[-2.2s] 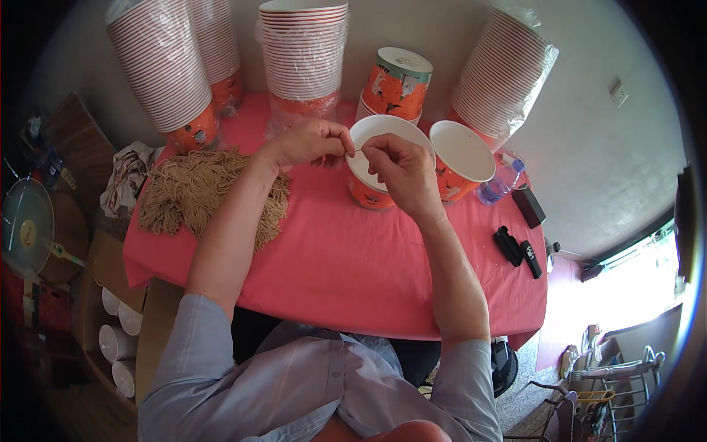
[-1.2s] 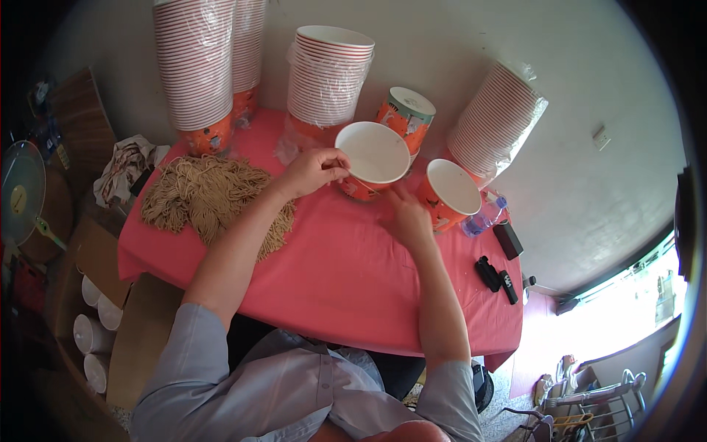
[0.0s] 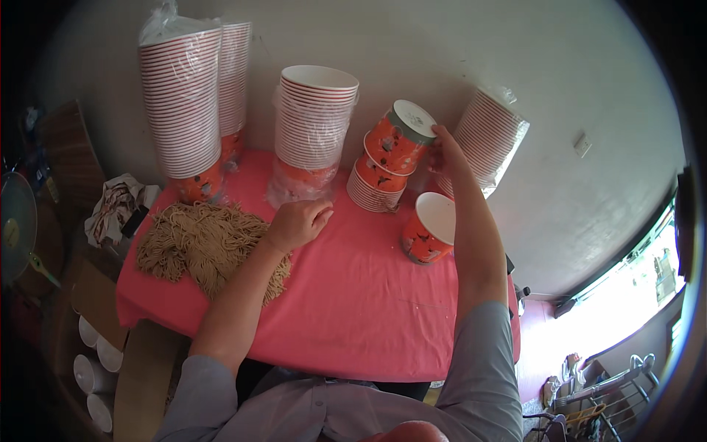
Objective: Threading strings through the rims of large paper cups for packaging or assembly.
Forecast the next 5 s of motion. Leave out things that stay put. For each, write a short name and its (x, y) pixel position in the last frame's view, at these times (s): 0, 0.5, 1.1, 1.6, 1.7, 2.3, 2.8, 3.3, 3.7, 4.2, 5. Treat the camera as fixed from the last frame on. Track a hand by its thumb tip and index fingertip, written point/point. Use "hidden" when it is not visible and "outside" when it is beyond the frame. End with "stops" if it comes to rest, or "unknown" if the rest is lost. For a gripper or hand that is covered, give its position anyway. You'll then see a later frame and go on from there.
large orange paper cup: (400, 137) (418, 152) (377, 160) (388, 153) stops
large orange paper cup: (430, 228) (430, 228) (430, 228) (418, 227) (404, 225) (367, 248) stops
thin tan string: hidden hidden hidden hidden hidden hidden hidden (282, 249) (313, 290) (333, 308) (357, 312)
left hand: (332, 212)/(330, 204) (338, 215)/(334, 213) (263, 195)/(260, 194) (248, 202)/(248, 201) (244, 207)/(244, 207) (247, 213)/(248, 207) (249, 209)/(249, 206) (278, 256)/(277, 250) (309, 303)/(310, 293) (327, 312)/(329, 304) (351, 329)/(355, 321)
right hand: (433, 123)/(432, 142) (423, 133)/(431, 140) (356, 100)/(364, 87) (417, 215)/(425, 218) (409, 227)/(415, 230) (358, 269)/(359, 258) (346, 268)/(350, 258) (289, 248)/(272, 260) (325, 284)/(315, 286) (337, 310)/(319, 317) (365, 301)/(358, 304)

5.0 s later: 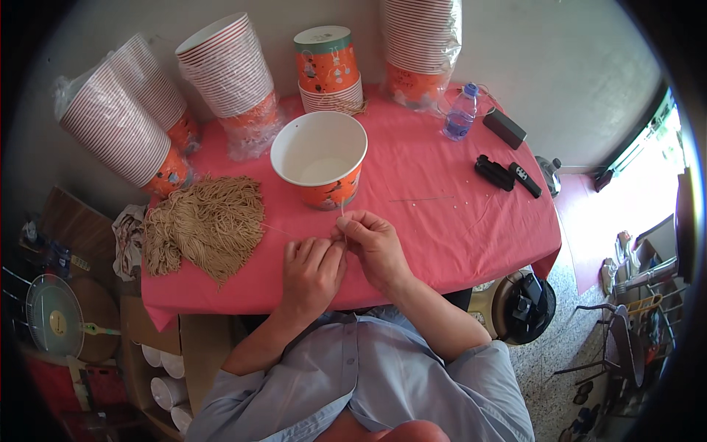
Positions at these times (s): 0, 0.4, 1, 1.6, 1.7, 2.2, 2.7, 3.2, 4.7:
large orange paper cup: (320, 159) (320, 159) (322, 152) (321, 153) (321, 155) (312, 167) (294, 173) stops
thin tan string: (340, 232) (355, 195) (345, 232) (345, 229) (346, 230) (347, 179) (339, 160) (338, 124) (348, 134)
left hand: (342, 253)/(342, 243) (335, 201)/(328, 181) (334, 182)/(337, 164) (334, 181)/(337, 161) (335, 180)/(340, 163) (340, 173)/(345, 170) (287, 133)/(285, 135) (320, 107)/(323, 100) (349, 147)/(351, 155)
right hand: (344, 218)/(339, 223) (361, 193)/(357, 197) (355, 186)/(358, 184) (352, 180)/(354, 178) (352, 179)/(354, 177) (350, 181)/(353, 179) (375, 174)/(373, 173) (332, 137)/(331, 135) (342, 79)/(339, 81)

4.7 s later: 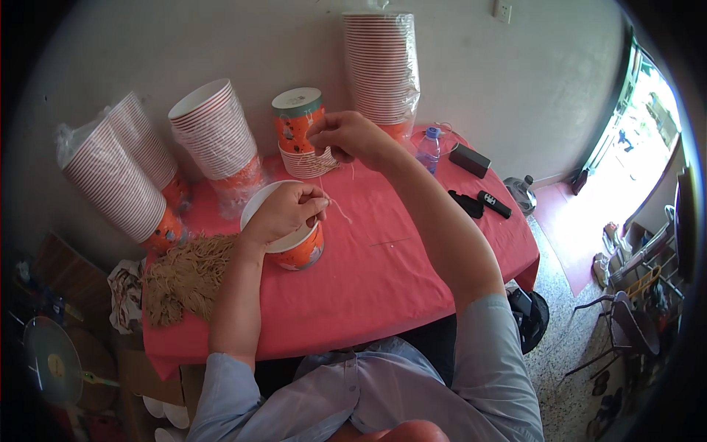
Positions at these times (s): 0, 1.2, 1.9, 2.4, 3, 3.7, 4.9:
thin tan string: (325, 190) (338, 232) (323, 224) (325, 213) (324, 211) (322, 208) (319, 214)
left hand: (327, 201)/(329, 208) (326, 198)/(325, 209) (321, 196)/(318, 206) (318, 194)/(321, 204) (309, 186)/(313, 198) (311, 204)/(311, 212) (314, 205)/(314, 215)
right hand: (316, 141)/(313, 142) (363, 195)/(363, 199) (344, 213)/(339, 215) (326, 188)/(324, 184) (324, 200)/(323, 200) (328, 198)/(327, 193) (327, 210)/(326, 204)

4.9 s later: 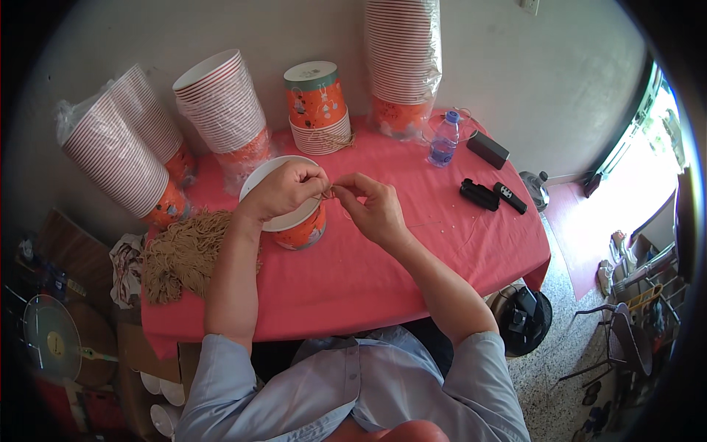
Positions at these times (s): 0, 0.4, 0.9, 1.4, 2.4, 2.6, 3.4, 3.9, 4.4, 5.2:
left hand: (325, 184)/(325, 195) (329, 188)/(322, 198) (333, 188)/(327, 195) (335, 195)/(329, 198) (331, 183)/(327, 190) (331, 183)/(328, 190) (333, 170)/(331, 177) (319, 161)/(316, 171) stops
right hand: (339, 190)/(338, 184) (340, 192)/(335, 196) (336, 205)/(331, 210) (333, 213)/(333, 219) (337, 210)/(335, 208) (336, 206)/(334, 195) (333, 202)/(335, 202) (344, 199)/(337, 199) (331, 204)/(329, 193) (330, 195)/(334, 187)

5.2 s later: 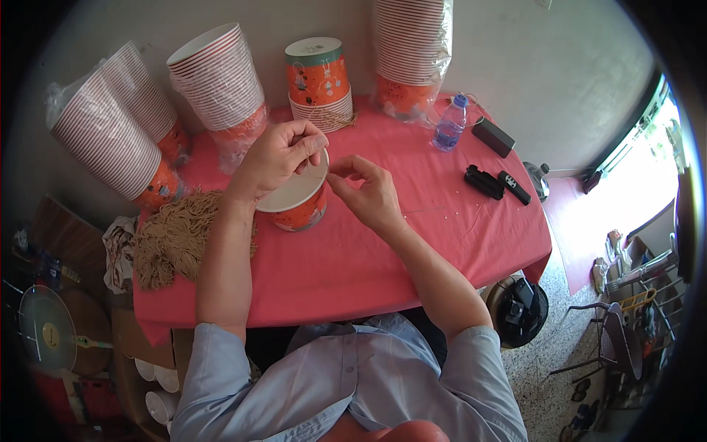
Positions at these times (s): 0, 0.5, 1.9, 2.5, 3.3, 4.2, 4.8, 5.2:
thin tan string: (326, 166) (325, 174) (387, 127) (386, 121) (319, 117) (308, 170) stops
left hand: (325, 137)/(323, 148) (327, 138)/(328, 150) (331, 166)/(333, 167) (328, 160)/(323, 168) (315, 132)/(319, 123) (288, 171)/(296, 163) (295, 182)/(304, 167) (296, 181)/(304, 167)
right hand: (332, 175)/(335, 167) (330, 179)/(333, 175) (441, 104)/(436, 111) (497, 86)/(475, 67) (333, 106)/(336, 113) (321, 167)/(320, 168) (313, 167)/(313, 168) (313, 172)/(312, 172)

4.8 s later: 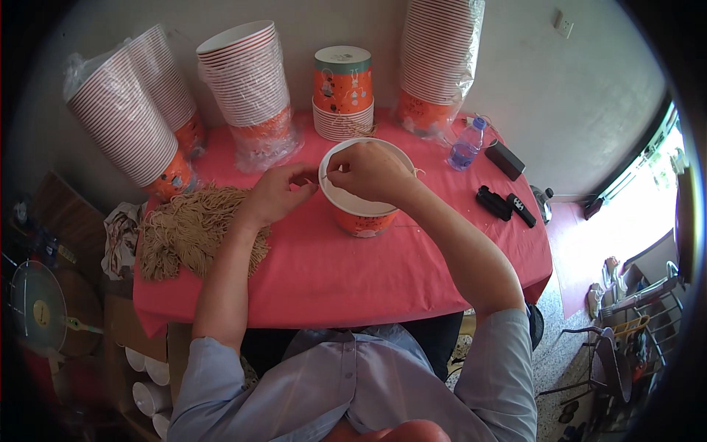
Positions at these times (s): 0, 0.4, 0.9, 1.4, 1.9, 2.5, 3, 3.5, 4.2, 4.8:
thin tan string: (325, 177) (324, 180) (334, 172) (333, 146) (346, 165) (353, 162) (338, 153) (344, 149) (327, 158) (330, 163)
left hand: (314, 188)/(324, 173) (316, 186)/(324, 173) (276, 166)/(276, 172) (328, 140)/(332, 134) (339, 152)/(342, 158) (346, 172)/(344, 176) (328, 147)/(331, 158) (328, 147)/(330, 158) (329, 146)/(327, 156) (326, 141)/(320, 154)
right hand: (334, 175)/(333, 175) (333, 179)/(331, 179) (359, 171)/(358, 171) (332, 148)/(330, 151) (344, 138)/(341, 141) (357, 146)/(340, 133) (350, 157)/(350, 153) (361, 139)/(359, 139) (338, 168)/(334, 165) (344, 162)/(343, 158)

